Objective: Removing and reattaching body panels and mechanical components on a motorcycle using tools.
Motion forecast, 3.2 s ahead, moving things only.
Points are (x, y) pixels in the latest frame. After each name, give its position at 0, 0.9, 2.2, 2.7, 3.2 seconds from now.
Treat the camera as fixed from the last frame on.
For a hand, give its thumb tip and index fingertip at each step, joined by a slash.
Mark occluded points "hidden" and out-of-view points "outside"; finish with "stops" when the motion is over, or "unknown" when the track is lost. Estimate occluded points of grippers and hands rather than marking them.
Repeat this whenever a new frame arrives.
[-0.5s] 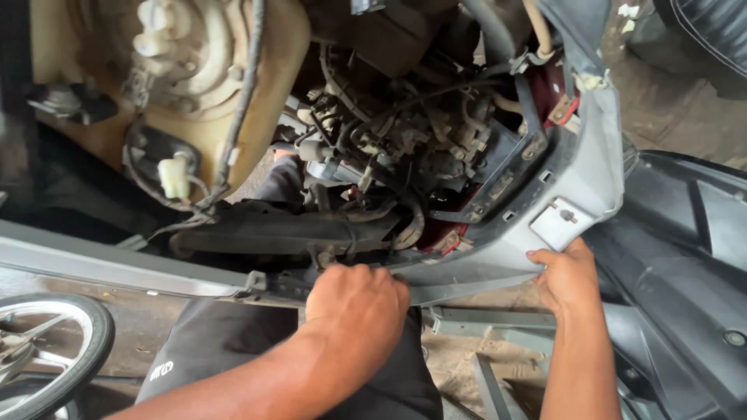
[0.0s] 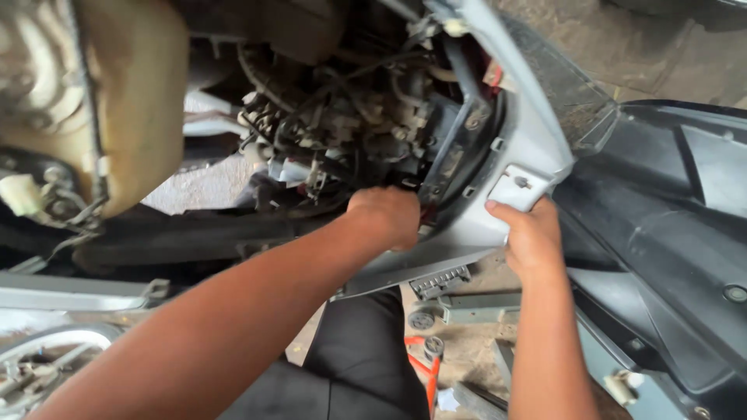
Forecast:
silver-gray plastic body panel: (518, 177) (508, 169) (510, 172) (514, 171) (503, 175)
left hand: (394, 237)/(395, 226) (410, 228)/(396, 229) (524, 172)/(490, 169) (528, 174)/(496, 172) (524, 178)/(488, 170)
right hand: (490, 207)/(496, 183) (487, 199)/(493, 182) (491, 208)/(490, 194) (493, 214)/(490, 201) (487, 221)/(484, 211)

